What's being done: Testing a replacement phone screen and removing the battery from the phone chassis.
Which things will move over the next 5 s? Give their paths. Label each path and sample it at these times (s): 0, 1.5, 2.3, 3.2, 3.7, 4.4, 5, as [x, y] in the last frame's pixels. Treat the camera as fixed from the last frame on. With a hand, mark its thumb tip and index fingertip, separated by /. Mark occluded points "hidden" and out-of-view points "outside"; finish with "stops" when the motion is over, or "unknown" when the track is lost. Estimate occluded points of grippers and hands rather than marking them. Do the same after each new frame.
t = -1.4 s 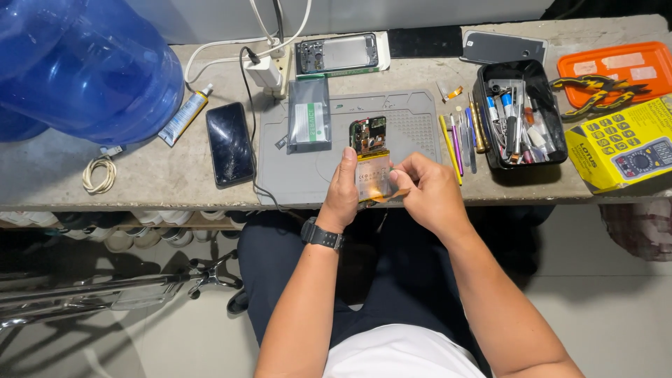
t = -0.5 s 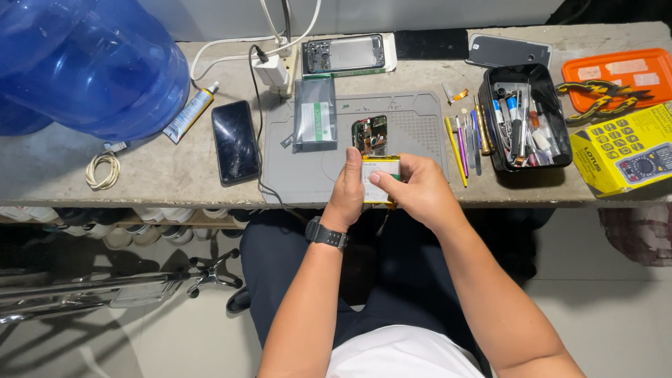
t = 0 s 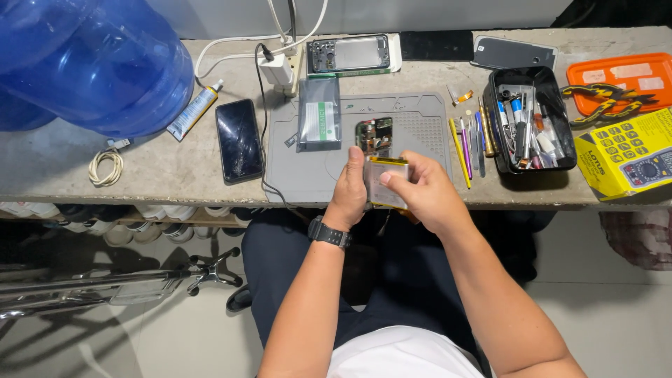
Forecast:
yellow-edged phone battery: [387, 183] [420, 177] [466, 181] [450, 176] [439, 166] [439, 164] [417, 167]
left hand: [357, 151]/[383, 156] [363, 143]/[390, 143] [362, 137]/[387, 146] [363, 149]/[363, 144] [352, 158]/[351, 146] [356, 161]/[349, 147] [433, 205]/[414, 141]
right hand: [383, 181]/[392, 185] [409, 176]/[415, 159] [449, 173]/[459, 156] [437, 166]/[444, 150] [435, 164]/[439, 143] [437, 162]/[440, 142] [425, 167]/[424, 140]

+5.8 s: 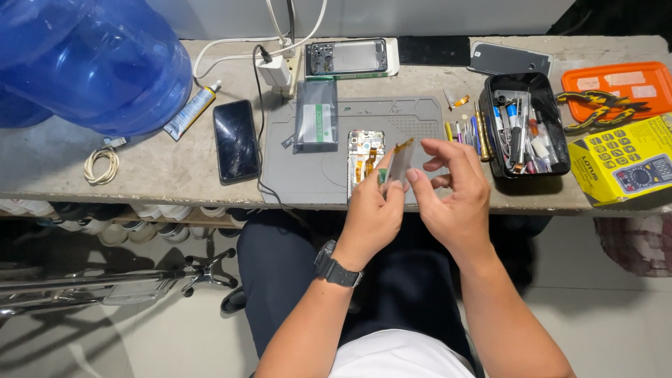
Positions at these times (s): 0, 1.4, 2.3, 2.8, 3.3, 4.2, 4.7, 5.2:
yellow-edged phone battery: [399, 166] [391, 163] [365, 165] [364, 166] stops
left hand: [395, 184]/[399, 151] [395, 174]/[397, 145] [393, 176]/[379, 152] [401, 174]/[385, 155] [399, 171]/[381, 153] [396, 179]/[382, 162] stops
right hand: [414, 167]/[425, 140] [423, 169]/[425, 147] [417, 176]/[418, 166] [410, 183]/[418, 164] [410, 177]/[409, 163] [418, 176]/[414, 179] [416, 173]/[416, 165] [423, 174]/[405, 171]

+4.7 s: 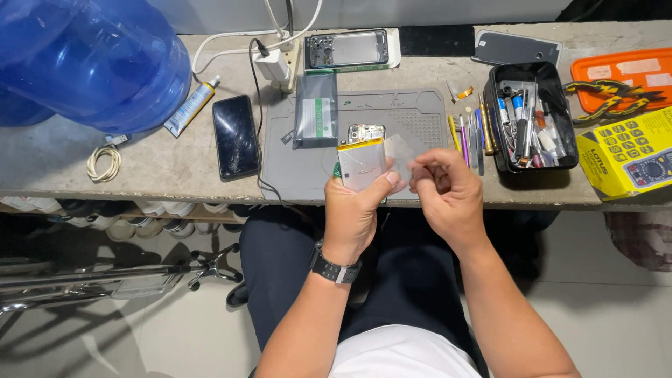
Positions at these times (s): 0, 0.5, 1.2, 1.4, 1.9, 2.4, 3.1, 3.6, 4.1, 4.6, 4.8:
yellow-edged phone battery: [362, 167] [364, 167] [368, 166] [372, 167] [374, 168] [385, 172] [386, 171] [388, 172] [388, 169] [386, 173] [384, 173]
left hand: [398, 175]/[381, 159] [399, 171]/[383, 157] [392, 162]/[386, 151] [349, 159]/[375, 138] [359, 160]/[370, 135] [381, 160]/[384, 141] [376, 159]/[375, 152] [379, 161]/[378, 153] [378, 159]/[377, 151] [384, 163]/[373, 150] [383, 163]/[372, 151]
right hand: [419, 169]/[418, 160] [425, 170]/[406, 167] [427, 158]/[424, 145] [425, 162]/[425, 145] [421, 164]/[422, 143] [416, 166]/[412, 147] [416, 164]/[412, 144] [417, 159]/[409, 157] [420, 155]/[413, 156] [415, 159]/[410, 159] [412, 161]/[410, 159]

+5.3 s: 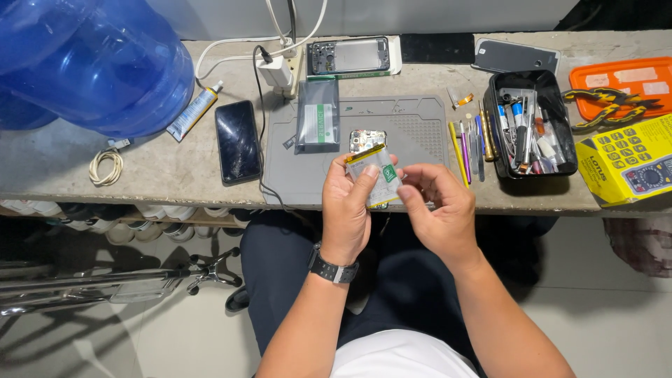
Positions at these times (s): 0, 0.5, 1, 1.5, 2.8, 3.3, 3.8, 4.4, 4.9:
yellow-edged phone battery: [376, 176] [372, 180] [363, 184] [352, 199] [351, 192] [365, 190] [371, 191] [433, 51] [436, 42]
left hand: [376, 166]/[363, 155] [375, 167]/[368, 151] [361, 168]/[353, 137] [343, 166]/[355, 141] [353, 167]/[351, 167] [384, 171]/[371, 167] [374, 169]/[369, 154] [317, 148]/[323, 142] [323, 149]/[330, 145]
right hand: [400, 183]/[404, 169] [406, 177]/[400, 176] [393, 187]/[387, 189] [388, 185]/[381, 193] [375, 188]/[365, 198] [390, 194]/[382, 200] [388, 199]/[383, 197] [449, 67]/[445, 63] [447, 55]/[447, 52]

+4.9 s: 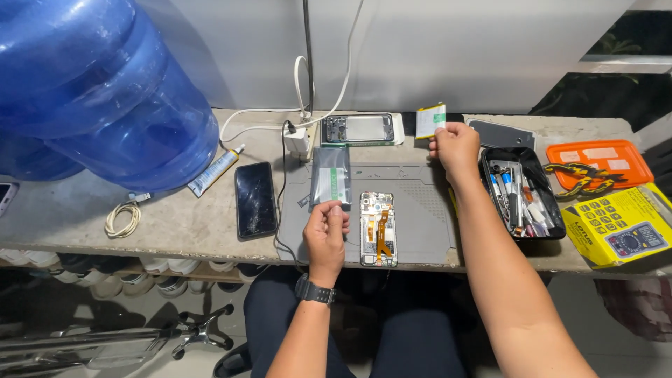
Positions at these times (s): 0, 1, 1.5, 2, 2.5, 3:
left hand: [335, 208]/[340, 204] [338, 210]/[340, 206] [338, 209]/[339, 203] [336, 208]/[337, 202] [338, 222]/[339, 217] [365, 261]/[357, 254]
right hand: [440, 131]/[439, 128] [416, 158]/[411, 148] unknown

